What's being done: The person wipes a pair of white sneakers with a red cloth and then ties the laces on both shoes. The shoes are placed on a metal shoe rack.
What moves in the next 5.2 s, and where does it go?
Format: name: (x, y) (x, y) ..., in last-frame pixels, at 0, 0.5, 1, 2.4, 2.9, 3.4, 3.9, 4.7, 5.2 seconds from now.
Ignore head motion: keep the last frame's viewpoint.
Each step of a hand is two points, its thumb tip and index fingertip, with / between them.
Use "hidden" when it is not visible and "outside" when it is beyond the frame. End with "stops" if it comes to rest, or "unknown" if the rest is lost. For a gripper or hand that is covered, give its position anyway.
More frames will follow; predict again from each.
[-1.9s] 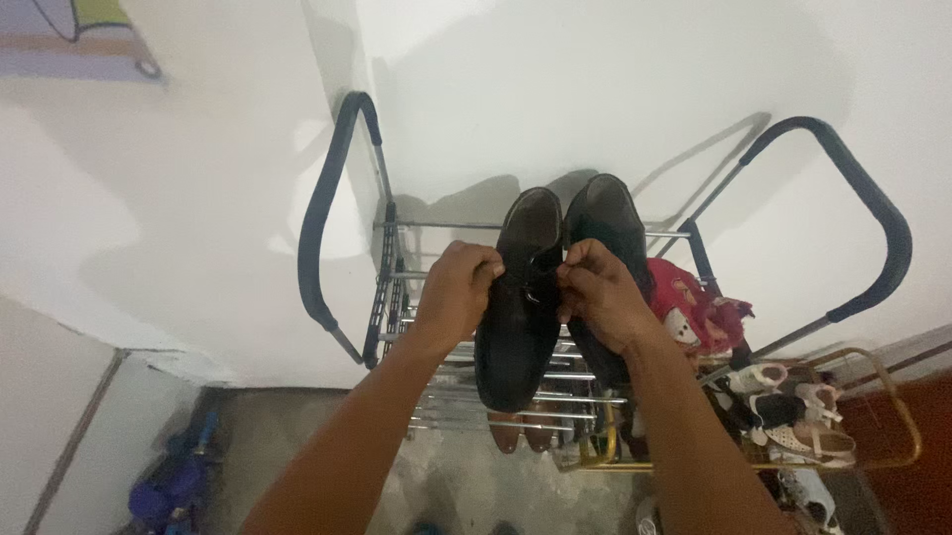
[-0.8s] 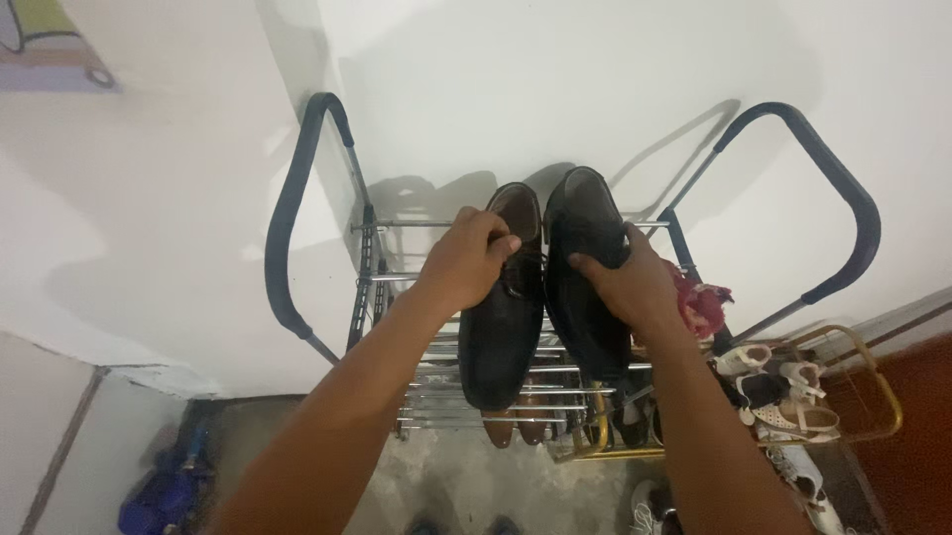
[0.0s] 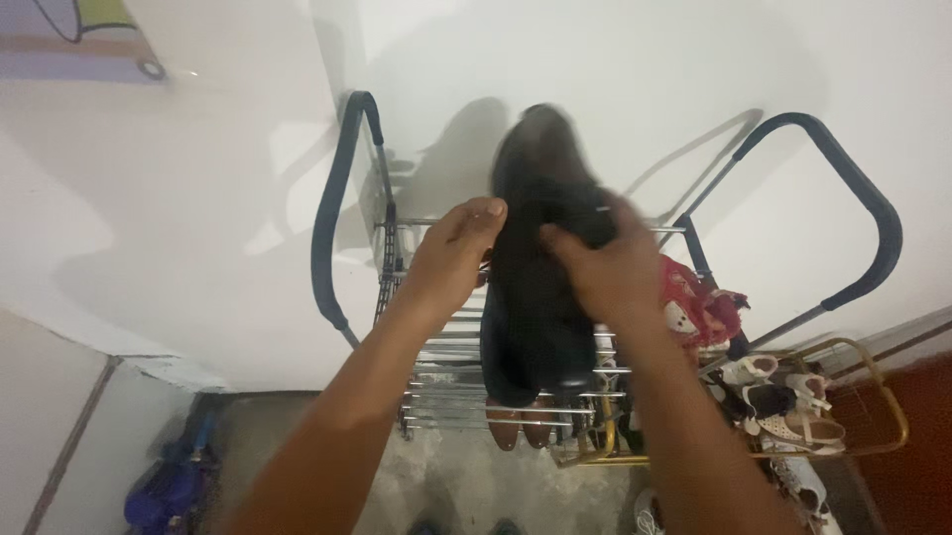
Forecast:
black leather dress shoe: (503, 339) (503, 339) (494, 301) (568, 345) (655, 447) outside outside (508, 532) (464, 511)
black leather dress shoe: (547, 250) (439, 275) (435, 293) (478, 311) (559, 378) outside outside (470, 518) (429, 506)
left hand: (493, 210)/(497, 215) (457, 232)/(436, 226) (463, 274)/(443, 261) (451, 374)/(451, 354) (496, 431)/(513, 404) outside outside outside outside
right hand: (546, 233)/(589, 198) (475, 258)/(497, 223) (544, 294)/(569, 280) (567, 369)/(588, 330) (622, 486)/(671, 450) outside outside outside outside/(492, 527)

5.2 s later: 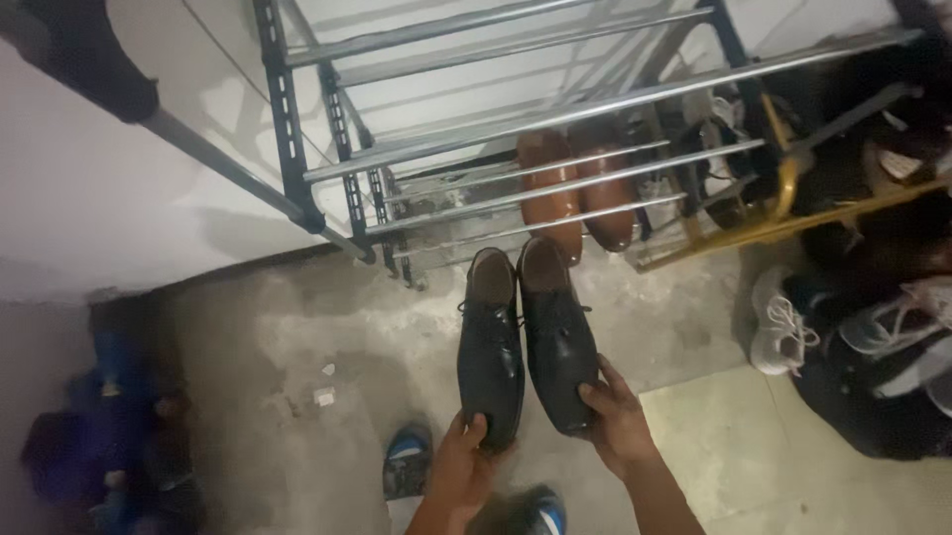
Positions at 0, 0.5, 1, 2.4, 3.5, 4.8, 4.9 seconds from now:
black leather dress shoe: (558, 336) (514, 287) (494, 233) (498, 224) (571, 275) stops
black leather dress shoe: (489, 349) (462, 295) (446, 246) (447, 236) (473, 281) stops
left hand: (475, 408)/(484, 405) (455, 345)/(464, 340) (443, 299)/(450, 291) (442, 281)/(447, 281) (769, 386)/(747, 382) outside outside
right hand: (582, 383)/(594, 359) (540, 325)/(551, 305) (519, 273)/(529, 250) (519, 264)/(532, 245) (843, 378)/(817, 355) outside outside

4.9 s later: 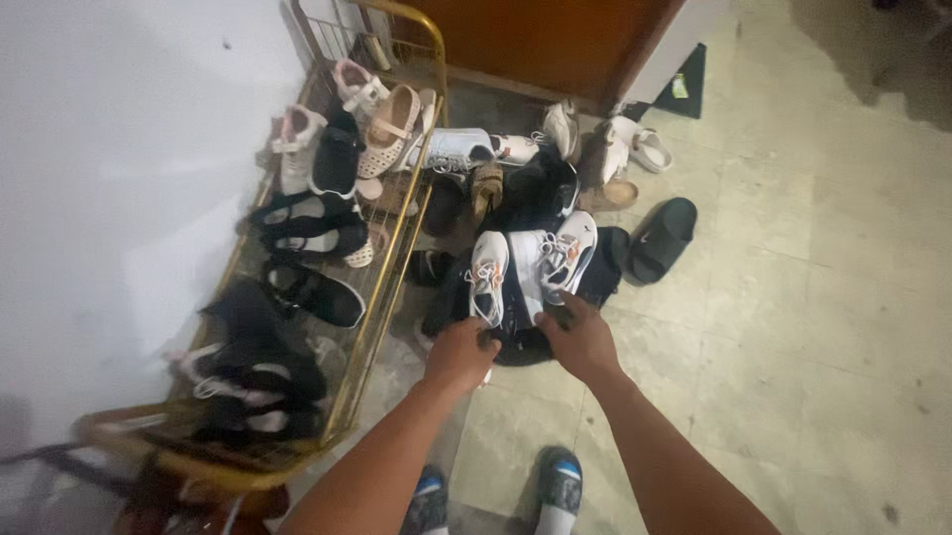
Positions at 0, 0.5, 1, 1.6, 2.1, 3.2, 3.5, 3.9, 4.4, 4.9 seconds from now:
white and grey sneaker: (486, 278) (489, 259) (481, 272) (477, 270) (445, 273) (130, 431) outside outside hidden outside
white and grey sneaker: (567, 256) (575, 234) (564, 245) (540, 257) (514, 265) (210, 427) hidden hidden hidden hidden
left hand: (499, 345)/(486, 326) (505, 304)/(486, 286) (487, 311)/(481, 300) (473, 284)/(465, 281) (443, 314)/(426, 306) outside unknown
right hand: (539, 315)/(562, 292) (552, 276)/(567, 257) (547, 285)/(553, 270) (555, 264)/(553, 259) (551, 290)/(547, 264) outside unknown

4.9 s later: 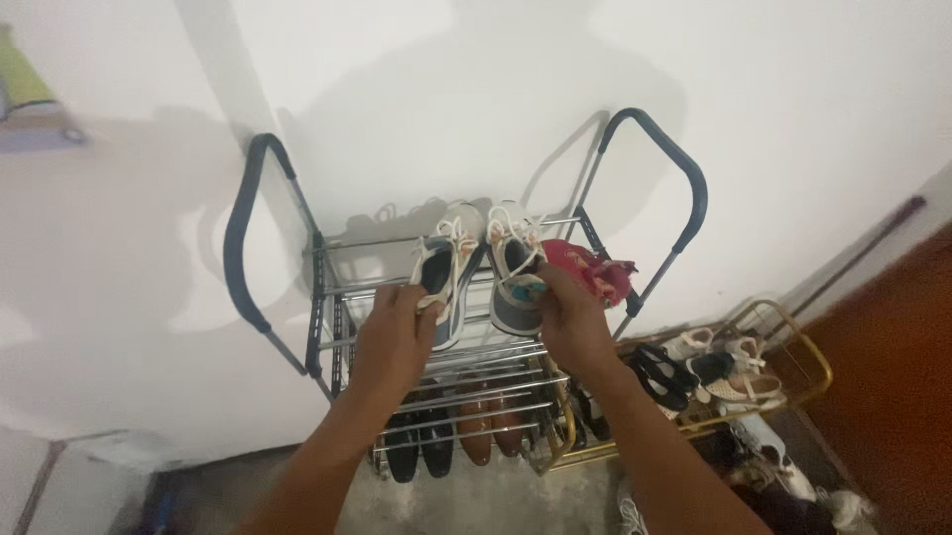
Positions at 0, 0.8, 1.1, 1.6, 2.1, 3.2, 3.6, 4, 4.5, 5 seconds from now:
white and grey sneaker: (515, 269) (502, 268) (502, 268) (506, 255) (514, 260) (636, 347) (669, 338) (658, 344) (641, 365) (636, 367)
red patterned cloth: (589, 272) (589, 272) (576, 277) (595, 263) (627, 312) (710, 341) (739, 355) (724, 371) (698, 385) (712, 358)
left hand: (437, 308)/(422, 293) (451, 293)/(431, 291) (462, 276)/(445, 271) (534, 305)/(520, 277) (536, 294)/(531, 281) (584, 413)/(594, 395) (611, 371)/(580, 338) (608, 354)/(607, 376) (601, 346)/(632, 355) (613, 337)/(651, 353)
right hand: (546, 295)/(540, 271) (554, 277)/(564, 259) (552, 320)/(569, 257) (612, 264)/(607, 265) (662, 310)/(656, 298) (688, 330)/(718, 302) (719, 337)/(747, 330) (703, 360)/(738, 348) (680, 386)/(723, 358) (708, 349)/(727, 322)

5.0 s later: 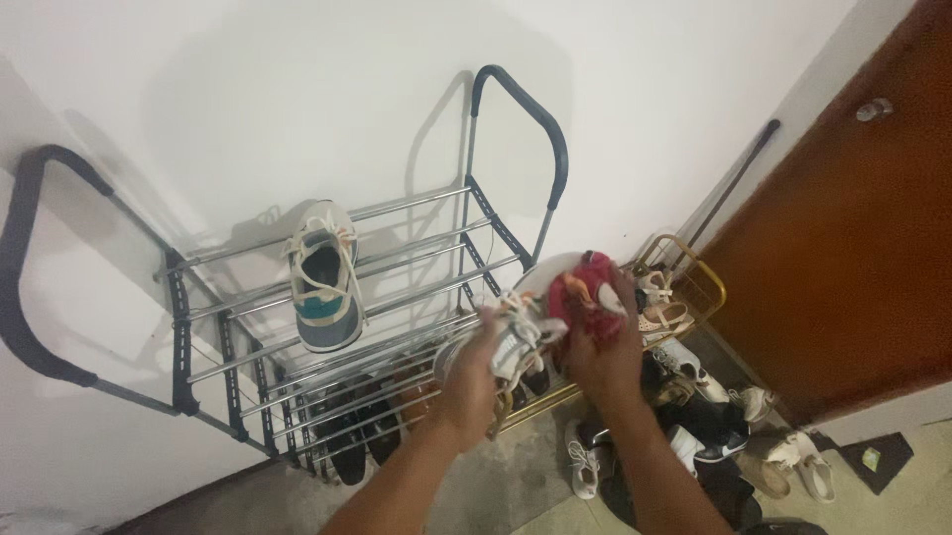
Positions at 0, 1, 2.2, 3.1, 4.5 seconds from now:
white and grey sneaker: (516, 330) (487, 358) (494, 334) (532, 300) (502, 263)
red patterned cloth: (586, 303) (517, 334) (612, 314) (565, 337) (563, 363)
left hand: (482, 307)/(530, 312) (550, 416)/(548, 407) (527, 370)/(533, 369) (463, 305)/(522, 295) (433, 284)/(481, 261)
right hand: (576, 297)/(593, 266) (501, 358)/(493, 314) (605, 306)/(611, 293) (548, 352)/(577, 309) (573, 319)/(562, 319)

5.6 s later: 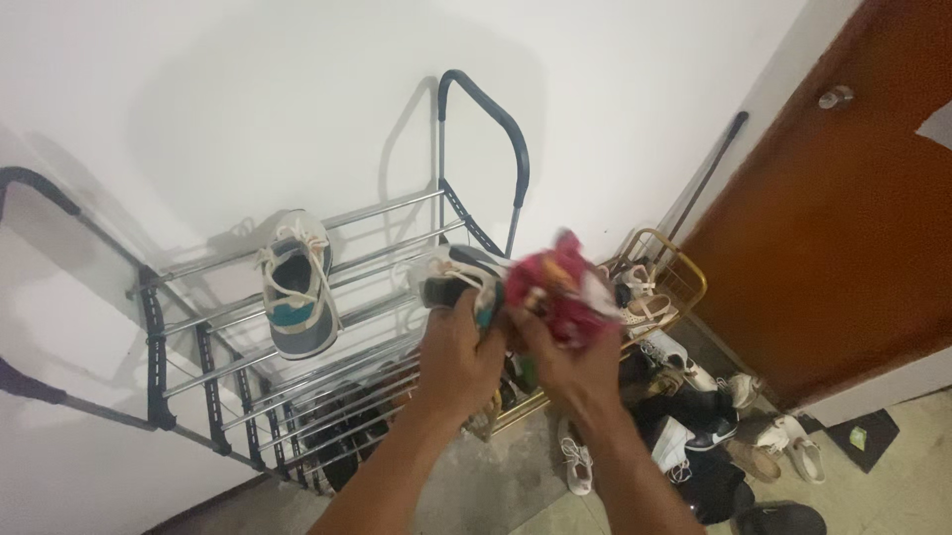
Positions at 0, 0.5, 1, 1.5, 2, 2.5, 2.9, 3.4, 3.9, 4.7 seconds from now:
white and grey sneaker: (467, 285) (484, 285) (468, 281) (466, 284) (464, 305) (458, 302) (462, 290) (462, 307) (490, 342) (463, 374)
red patterned cloth: (561, 297) (533, 339) (503, 307) (502, 313) (568, 373) (521, 357) (495, 318) (555, 357) (556, 314) (533, 337)
left hand: (503, 315)/(488, 291) (437, 261)/(467, 268) (428, 280)/(459, 284) (428, 289)/(454, 289) (384, 290)/(411, 286) (393, 288)/(420, 284) (438, 292)/(471, 290) (418, 279)/(444, 282) (480, 288)/(488, 324) (463, 322)/(471, 339)
right hand: (517, 308)/(540, 271) (514, 344)/(541, 302) (483, 337)/(500, 296) (486, 339)/(511, 295) (545, 381)/(572, 356) (506, 382)/(527, 335) (486, 364)/(507, 311) (537, 372)/(565, 334) (527, 313)/(521, 291) (520, 357)/(520, 313)

